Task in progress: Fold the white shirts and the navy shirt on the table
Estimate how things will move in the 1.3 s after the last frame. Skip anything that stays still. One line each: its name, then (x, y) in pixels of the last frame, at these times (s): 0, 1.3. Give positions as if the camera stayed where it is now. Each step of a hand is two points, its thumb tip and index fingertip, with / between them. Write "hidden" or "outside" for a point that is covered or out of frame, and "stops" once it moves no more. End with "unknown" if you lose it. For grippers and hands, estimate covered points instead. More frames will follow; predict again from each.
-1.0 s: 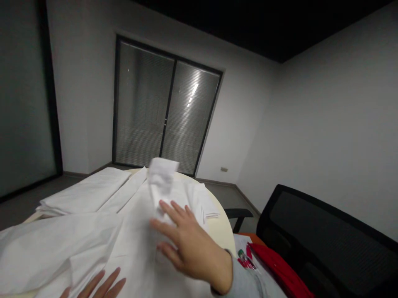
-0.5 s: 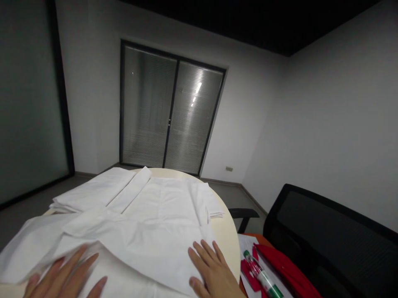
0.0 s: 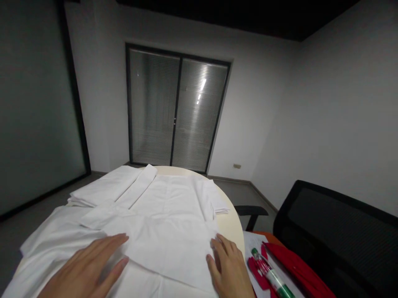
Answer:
right hand: (211, 256)/(209, 243) (213, 291)/(209, 256)

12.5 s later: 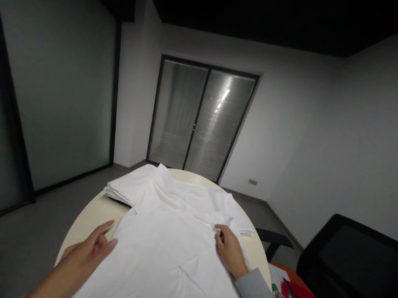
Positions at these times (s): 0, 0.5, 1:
white long-sleeved shirt: (171, 242) (172, 251) (177, 245)
left hand: (114, 236)/(113, 222) (94, 258)/(107, 242) (149, 243)/(158, 220)
right hand: (219, 233)/(216, 227) (221, 235)/(218, 226) (230, 212)/(230, 206)

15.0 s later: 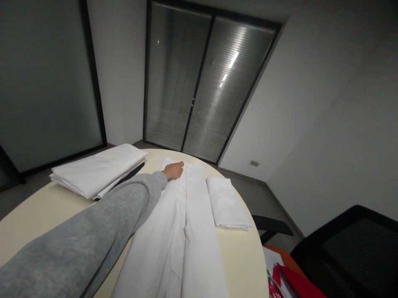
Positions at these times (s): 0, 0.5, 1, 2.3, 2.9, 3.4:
white long-sleeved shirt: (177, 228) (175, 243) (168, 255) (173, 242) (173, 239) (170, 228)
left hand: (184, 171)/(183, 166) (181, 170)/(183, 163) (172, 217)/(179, 200) (174, 223)/(177, 230) (190, 216)/(192, 208) (188, 204)/(192, 192)

